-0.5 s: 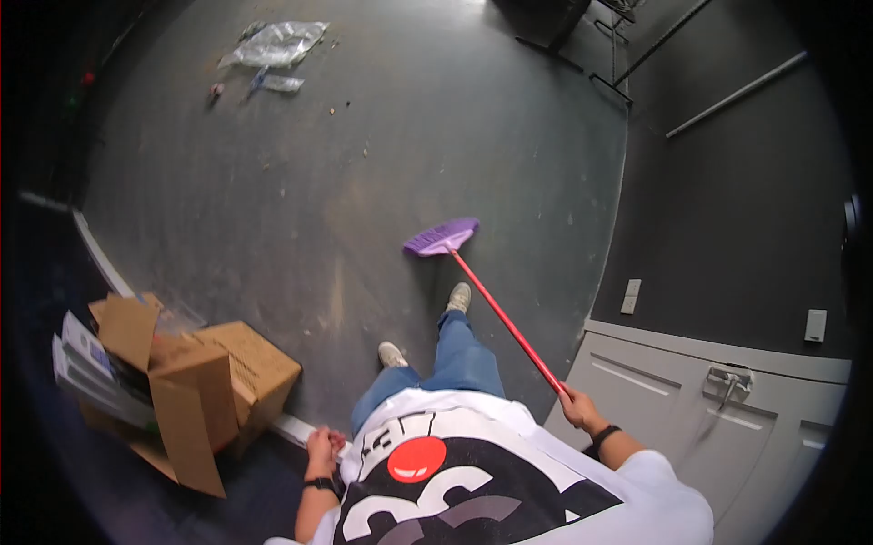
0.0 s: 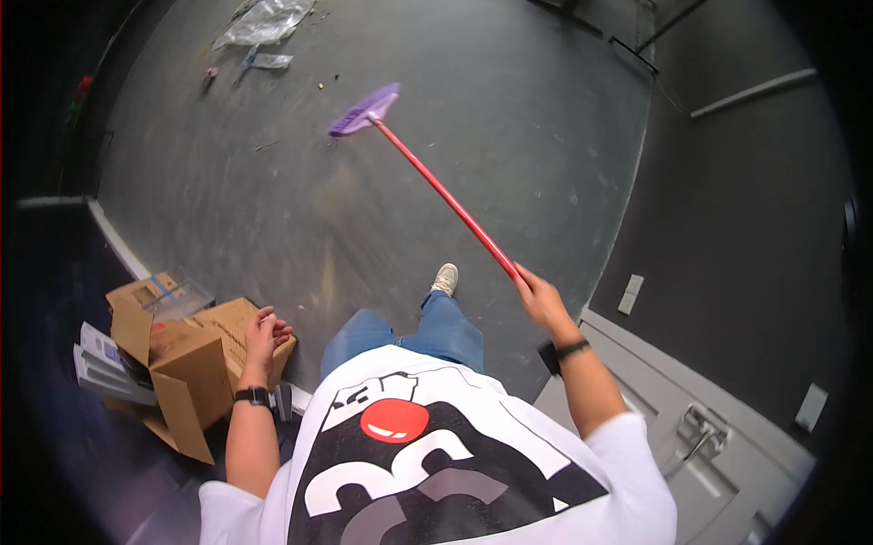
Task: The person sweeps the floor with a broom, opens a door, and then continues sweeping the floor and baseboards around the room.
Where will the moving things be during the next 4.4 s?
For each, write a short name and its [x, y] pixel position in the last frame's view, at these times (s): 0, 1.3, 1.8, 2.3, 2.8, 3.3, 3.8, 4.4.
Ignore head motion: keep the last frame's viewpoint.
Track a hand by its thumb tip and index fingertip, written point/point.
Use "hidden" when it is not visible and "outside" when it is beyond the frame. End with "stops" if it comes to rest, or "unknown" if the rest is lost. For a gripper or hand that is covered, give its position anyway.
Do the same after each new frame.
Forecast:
purple broom with red handle: [434, 184] [439, 183] [354, 89] [508, 156] [482, 52] [559, 133] [562, 43] [594, 27]
left hand: [267, 319]/[270, 315] [322, 305]/[325, 306] [291, 277]/[294, 278] [326, 236]/[325, 238] [312, 187]/[310, 188] [347, 171]/[345, 174] [436, 40]/[432, 45] [494, 32]/[483, 27]
right hand: [519, 278]/[519, 264] [557, 249]/[552, 234] [447, 128]/[447, 124] [600, 235]/[597, 229] [552, 115]/[546, 112] [607, 218]/[605, 213] [635, 118]/[631, 118] [623, 72]/[620, 72]

